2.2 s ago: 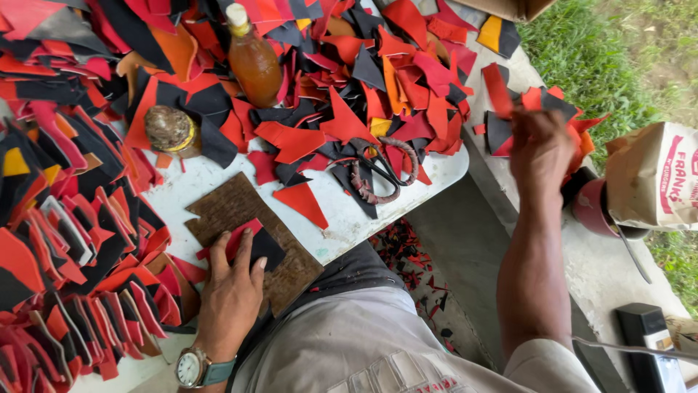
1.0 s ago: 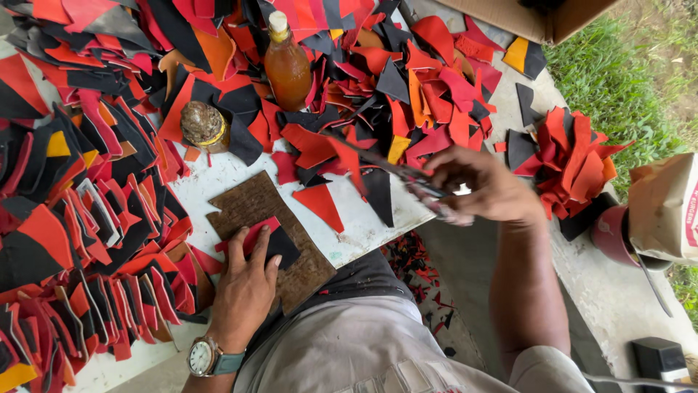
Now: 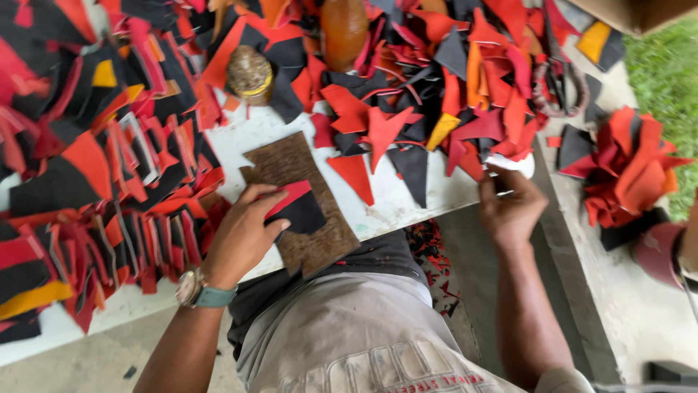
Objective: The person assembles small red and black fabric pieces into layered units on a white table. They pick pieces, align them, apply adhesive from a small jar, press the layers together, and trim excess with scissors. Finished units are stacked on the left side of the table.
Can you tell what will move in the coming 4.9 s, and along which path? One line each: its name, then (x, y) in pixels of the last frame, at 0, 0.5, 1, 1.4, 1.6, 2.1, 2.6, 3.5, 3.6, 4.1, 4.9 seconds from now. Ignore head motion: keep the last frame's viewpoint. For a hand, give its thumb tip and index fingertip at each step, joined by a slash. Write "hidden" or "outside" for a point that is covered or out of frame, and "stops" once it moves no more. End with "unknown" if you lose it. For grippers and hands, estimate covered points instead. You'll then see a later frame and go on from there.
long red fabric strip: hidden hidden hidden (487, 97) (487, 97) (467, 102) (459, 66) (336, 170) (324, 189) (315, 191) (316, 193)
left hand: (287, 223)/(283, 192) (291, 224)/(285, 192) (292, 225)/(288, 193) (293, 225)/(288, 192) (292, 226)/(286, 194) (290, 224)/(286, 190) (284, 223)/(284, 192) (296, 225)/(282, 196) stops
right hand: (489, 176)/(490, 169) (452, 149)/(489, 116) (465, 120)/(493, 92) (412, 153)/(435, 124) (443, 168)/(447, 159) (482, 95)/(488, 71) (459, 97)/(464, 92) (349, 186)/(345, 163) (346, 200)/(344, 176) (331, 205)/(338, 187) (551, 84)/(576, 69)

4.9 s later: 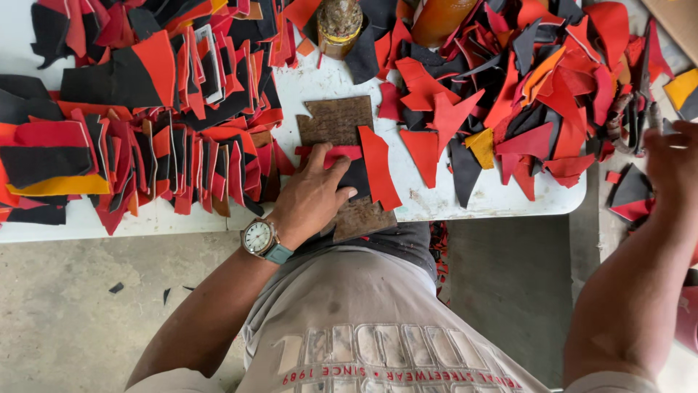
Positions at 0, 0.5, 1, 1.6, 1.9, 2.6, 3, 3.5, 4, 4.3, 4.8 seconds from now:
scissors with wrapped handles: (640, 107) (663, 112) (552, 129) (500, 199) (480, 208) (487, 202) (489, 205) (518, 146) (507, 148) stops
crimson and black fabric piece: (342, 168) (342, 168) (326, 162) (354, 183) (354, 183) (354, 183) (354, 183) (354, 183) (352, 169) (356, 178) (346, 180)
long red fabric strip: (378, 167) (378, 167) (379, 170) (441, 165) (444, 193) (480, 143) (473, 151) (378, 121) (424, 171) (406, 171) (389, 169)
brown template board: (346, 167) (346, 167) (346, 167) (346, 167) (346, 167) (346, 167) (346, 167) (346, 167) (346, 167) (361, 169) (351, 173)
left hand: (354, 193)/(347, 160) (330, 192)/(365, 162) (377, 175)/(354, 149) (444, 156)/(441, 147) (459, 178)/(454, 170) (463, 157)/(463, 138) (457, 165)/(457, 148) (358, 116)/(361, 108) (344, 159)/(334, 120) (336, 167)/(327, 153) (326, 168)/(317, 154)
right hand: (647, 121)/(677, 112) (627, 121)/(648, 109) (494, 175)/(513, 165) (497, 226)/(493, 211) (465, 223)/(481, 234) (471, 212)/(466, 212) (472, 209)/(465, 217) (512, 175)/(532, 161) (416, 175)/(410, 166) (411, 174)/(415, 151) (394, 173)/(404, 146)

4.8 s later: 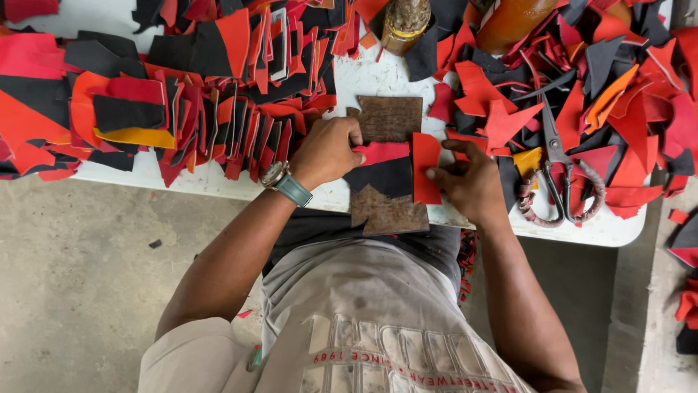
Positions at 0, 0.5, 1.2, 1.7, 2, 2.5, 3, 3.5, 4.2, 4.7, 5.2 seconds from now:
crimson and black fabric piece: (382, 169) (382, 167) (396, 148) (383, 144) (374, 152) (401, 190) (302, 159) (214, 13) (199, 44) stops
long red fabric strip: (426, 168) (433, 158) (420, 119) (393, 122) (382, 120) (404, 175) (309, 135) hidden hidden hidden hidden
left hand: (364, 158)/(358, 142) (370, 154)/(366, 141) (377, 144)/(369, 136) (395, 149)/(384, 120) (386, 154)/(377, 130) (394, 190)/(391, 172) (309, 160)/(311, 117) (222, 35)/outside outside outside outside
right hand: (430, 173)/(445, 148) (442, 160)/(441, 148) (430, 149)/(424, 136) (389, 155)/(399, 154) (383, 162)/(388, 149) (412, 189)/(406, 175) (377, 201)/(377, 174) (409, 190)/(412, 176) (425, 195)/(411, 184) (422, 227)/(429, 192) (414, 228)/(420, 195)

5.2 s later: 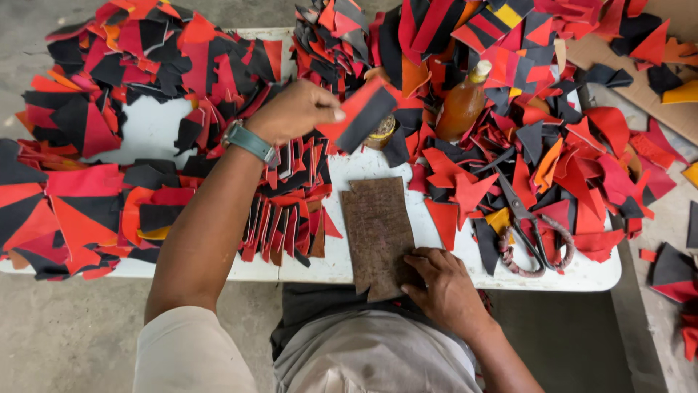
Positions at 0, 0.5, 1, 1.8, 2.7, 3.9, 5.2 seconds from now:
scissors with wrapped handles: (523, 221) (523, 221) (523, 221) (523, 221) (523, 221) (528, 227) (501, 308)
orange-red and black fabric piece: (361, 114) (363, 223) (369, 236) (374, 233) (374, 233) (391, 216) (515, 242)
small glass adhesive jar: (378, 133) (378, 133) (378, 133) (427, 179) (436, 246) (435, 212) (435, 212)
glue-crusted jar lid: (378, 119) (378, 119) (378, 119) (419, 160) (369, 160) (359, 166) (359, 166)
left hand: (352, 114)/(347, 110) (360, 211)/(367, 190) (389, 210)/(387, 180) (427, 200)/(439, 147) (387, 180)/(375, 135) (391, 219)/(396, 203) (521, 269)/(532, 228)
right hand: (407, 289)/(408, 258) (513, 266)/(524, 254) (468, 260)/(477, 244) (435, 233)/(478, 167) (418, 262)/(440, 231) (539, 261)/(550, 240) (479, 309)/(482, 324)

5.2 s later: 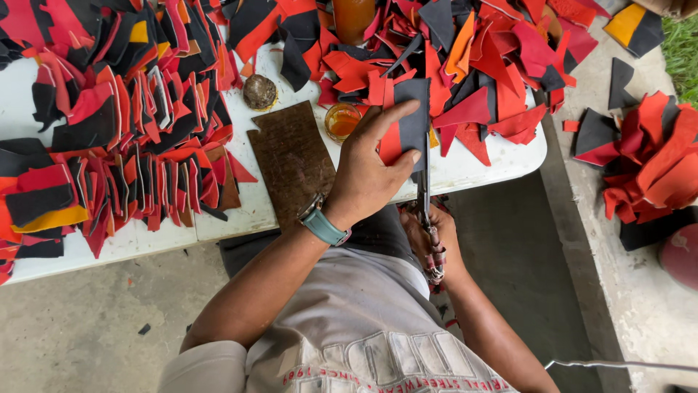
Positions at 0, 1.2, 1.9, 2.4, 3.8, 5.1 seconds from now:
scissors with wrapped handles: (425, 207) (437, 211) (426, 99) stops
orange-red and black fabric piece: (404, 126) (404, 188) (258, 155) (258, 151) (239, 156) (264, 144)
left hand: (417, 156)/(416, 103) (412, 203)/(412, 173) (264, 164)/(254, 133) (266, 158)/(258, 124) (238, 177)/(233, 127) (262, 168)/(259, 113)
right hand: (404, 214)/(409, 227) (423, 214)/(420, 217) (326, 155)/(330, 118) (339, 170)/(329, 135) (334, 153)/(336, 117) (307, 191)/(272, 137)

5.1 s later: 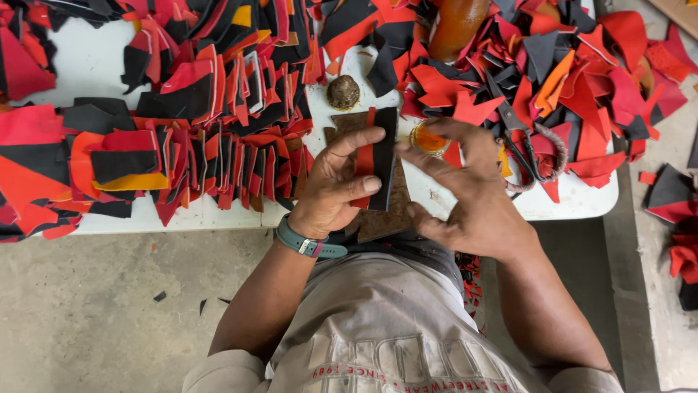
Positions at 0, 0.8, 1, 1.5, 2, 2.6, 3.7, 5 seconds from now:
orange-red and black fabric piece: (376, 158) (381, 152) (378, 153) (380, 164) (384, 167) (363, 166) (349, 226) hidden
left hand: (377, 183)/(381, 130) (384, 182)/(386, 127) (382, 184)/(385, 127) (385, 198)/(388, 141) (387, 198)/(391, 139) (364, 174)/(356, 129) outside (466, 129)/(431, 56)
right hand: (422, 214)/(409, 160) (414, 241)/(407, 200) (412, 258)/(403, 227) (419, 235)/(409, 200) (418, 240)/(409, 206) (470, 176)/(484, 139) (522, 208)/(536, 189) (609, 135)/(666, 107)

